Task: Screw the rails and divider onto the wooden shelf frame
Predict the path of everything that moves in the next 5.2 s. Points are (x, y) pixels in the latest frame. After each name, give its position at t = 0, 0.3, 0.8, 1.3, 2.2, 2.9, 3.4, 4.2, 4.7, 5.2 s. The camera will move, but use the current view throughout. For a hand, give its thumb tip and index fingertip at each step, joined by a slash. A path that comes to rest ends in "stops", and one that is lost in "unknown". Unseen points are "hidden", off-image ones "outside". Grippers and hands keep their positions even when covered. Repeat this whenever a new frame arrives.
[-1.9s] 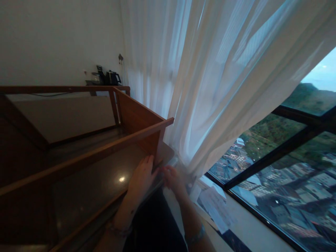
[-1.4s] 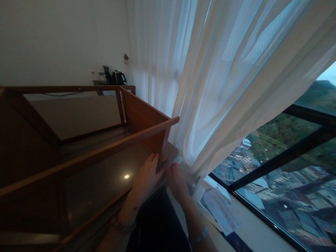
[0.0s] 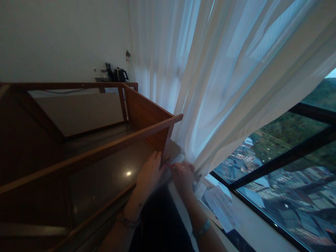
left hand: (164, 163)/(162, 155) (164, 163)/(161, 155) (165, 163)/(160, 156) (164, 164)/(162, 158) (166, 164)/(169, 161) (167, 164)/(170, 162) (167, 163)/(169, 162) (167, 164)/(169, 162) (167, 164)/(170, 160) (168, 165)/(171, 159)
right hand: (170, 165)/(172, 170) (170, 163)/(170, 171) (170, 163)/(171, 172) (170, 162)/(170, 171) (170, 163)/(170, 171) (172, 166)/(168, 168) (174, 174)/(173, 167) (175, 176)/(171, 173) (175, 174)/(171, 173) (175, 166)/(174, 164)

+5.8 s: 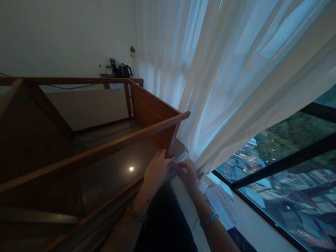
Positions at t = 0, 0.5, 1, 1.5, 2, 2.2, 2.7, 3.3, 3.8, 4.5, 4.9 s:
right hand: (177, 166)/(177, 166) (178, 163)/(177, 171) (178, 162)/(173, 173) (176, 170)/(176, 163) (179, 171)/(174, 172) (177, 170)/(175, 171) (179, 165)/(176, 168) (179, 165)/(177, 165) (177, 168)/(177, 170) (174, 172)/(174, 167) (174, 170)/(177, 172)

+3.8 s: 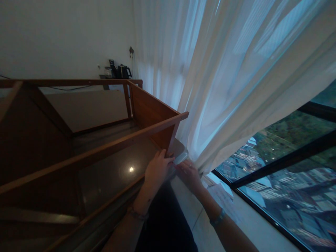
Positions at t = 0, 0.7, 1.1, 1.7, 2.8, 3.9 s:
right hand: (177, 168)/(176, 170) (173, 172)/(174, 167) (173, 170)/(176, 172) (179, 162)/(175, 173) (176, 165)/(167, 173) (177, 165)/(173, 167)

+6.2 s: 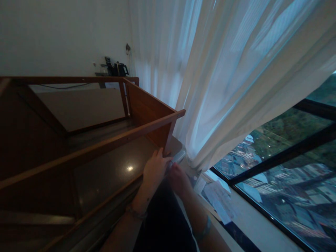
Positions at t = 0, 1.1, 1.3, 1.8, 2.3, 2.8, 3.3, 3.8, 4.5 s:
left hand: (169, 161)/(172, 158) (169, 161)/(173, 159) (170, 161)/(173, 159) (170, 161)/(173, 158) (166, 159)/(162, 152) (164, 159)/(162, 148) stops

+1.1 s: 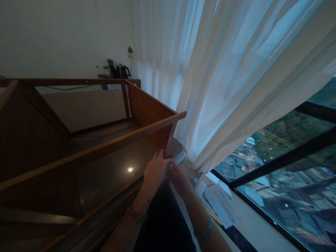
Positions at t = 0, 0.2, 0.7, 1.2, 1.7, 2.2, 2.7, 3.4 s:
left hand: (170, 163)/(173, 160) (170, 163)/(174, 160) (170, 162)/(174, 160) (166, 161)/(162, 154) (164, 160)/(162, 150) stops
right hand: (175, 163)/(168, 173) (175, 162)/(168, 171) (175, 163)/(174, 171) (178, 161)/(173, 170) (177, 162)/(171, 167) (174, 164)/(172, 171) (176, 162)/(167, 174) (168, 168)/(170, 164)

